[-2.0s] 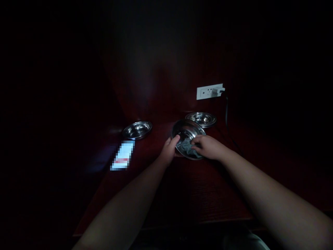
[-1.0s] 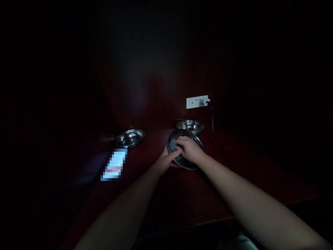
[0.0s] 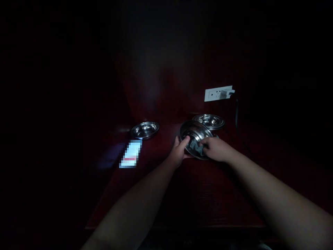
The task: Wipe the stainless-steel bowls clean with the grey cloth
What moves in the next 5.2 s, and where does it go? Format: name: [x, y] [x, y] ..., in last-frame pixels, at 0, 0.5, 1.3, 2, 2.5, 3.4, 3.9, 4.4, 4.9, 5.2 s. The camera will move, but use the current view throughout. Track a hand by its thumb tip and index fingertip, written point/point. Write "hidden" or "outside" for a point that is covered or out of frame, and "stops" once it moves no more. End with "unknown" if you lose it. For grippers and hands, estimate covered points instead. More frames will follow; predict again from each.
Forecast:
stainless-steel bowl: [198, 140] [198, 139] [197, 138] [197, 138] [197, 138] [195, 137] [195, 138] [195, 138] [193, 137] [191, 136]
grey cloth: [197, 147] [198, 151] [198, 148] [196, 149] [197, 153] [196, 153] [198, 154] [198, 154] [196, 150] [197, 149]
left hand: [189, 136]/[187, 134] [194, 142]/[187, 134] [191, 140]/[186, 134] [190, 140]/[186, 134] [190, 140]/[186, 135] [188, 138]/[184, 133] [188, 138]/[184, 134] [188, 138]/[184, 134] [184, 135]/[182, 133] [183, 134]/[180, 132]
right hand: [204, 149]/[199, 149] [200, 150]/[197, 153] [201, 149]/[197, 150] [200, 151]/[197, 153] [200, 152]/[201, 155] [194, 154]/[190, 152] [195, 153]/[196, 158] [195, 155]/[192, 154] [194, 160]/[186, 148] [196, 158]/[190, 151]

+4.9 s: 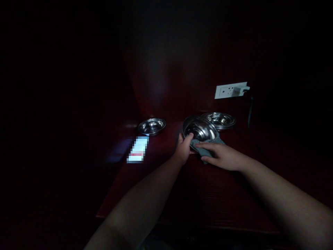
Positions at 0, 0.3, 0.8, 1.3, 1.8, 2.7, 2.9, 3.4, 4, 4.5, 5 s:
grey cloth: [204, 149] [205, 147] [206, 150] [206, 152] [204, 156] [212, 144] [211, 145] [208, 150] [211, 143] [204, 138] [204, 141]
left hand: [192, 133]/[189, 131] [191, 131]/[188, 130] [191, 132]/[190, 130] [193, 133]/[190, 131] [193, 133]/[192, 131] [195, 134]/[192, 131] [195, 134]/[191, 131] [199, 136]/[192, 131] [199, 138]/[191, 131] [194, 135]/[188, 131] [191, 133]/[187, 130]
right hand: [202, 159]/[193, 146] [203, 157]/[197, 149] [203, 154]/[198, 155] [202, 152]/[202, 158] [201, 153]/[194, 155] [206, 148]/[204, 147] [206, 149]/[205, 148] [205, 150]/[206, 155] [205, 149]/[204, 147] [206, 146]/[205, 139] [205, 147]/[202, 142]

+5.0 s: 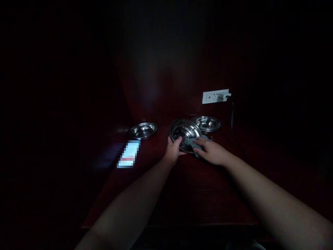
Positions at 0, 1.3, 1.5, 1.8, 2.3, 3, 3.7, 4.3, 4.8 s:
stainless-steel bowl: [187, 135] [189, 137] [190, 137] [193, 141] [193, 144] [192, 146] stops
grey cloth: [194, 144] [193, 146] [196, 143] [203, 140] [199, 144] [199, 146] [205, 143] [202, 145] [205, 143]
left hand: [181, 137]/[177, 134] [171, 131]/[183, 136] [172, 132]/[186, 136] [175, 132]/[182, 134] [187, 138]/[185, 143] [178, 132]/[177, 146] [170, 132]/[178, 143] [182, 136]/[176, 148] [169, 132]/[176, 145]
right hand: [194, 149]/[191, 145] [194, 148]/[194, 148] [196, 143]/[200, 146] [202, 137]/[207, 144] [197, 141]/[204, 145] [196, 144]/[204, 149] [206, 136]/[213, 146] [200, 141]/[210, 149] [205, 137]/[214, 147]

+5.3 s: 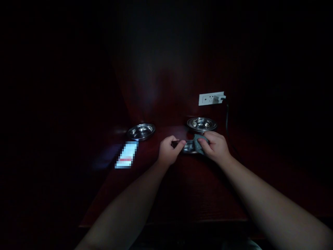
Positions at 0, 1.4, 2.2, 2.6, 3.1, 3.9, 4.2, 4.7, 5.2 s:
stainless-steel bowl: [189, 147] [191, 147] [191, 145] [192, 144] [184, 136] [186, 136] stops
left hand: [184, 141]/[178, 146] [187, 142]/[178, 148] [180, 138]/[177, 138] [178, 136]/[192, 142] [176, 141]/[178, 137] [183, 145]/[171, 128] [184, 145]/[172, 127] [183, 143]/[173, 127] [189, 145]/[171, 126]
right hand: [198, 139]/[206, 147] [202, 137]/[211, 147] [205, 136]/[211, 146] [202, 138]/[209, 146] [201, 135]/[198, 137] [198, 137]/[201, 142] [199, 137]/[197, 142] [197, 137]/[197, 138] [196, 136]/[196, 137]

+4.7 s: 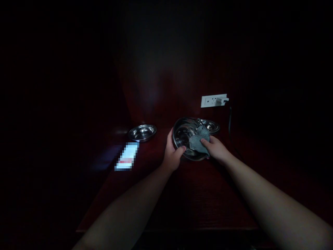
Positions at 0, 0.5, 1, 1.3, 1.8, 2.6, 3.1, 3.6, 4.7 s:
left hand: [185, 146]/[176, 128] [192, 147]/[174, 128] [186, 149]/[175, 129] [184, 149]/[177, 131] [191, 148]/[174, 127] [192, 147]/[173, 128] [185, 148]/[175, 129] [184, 145]/[175, 130] [186, 148]/[177, 129]

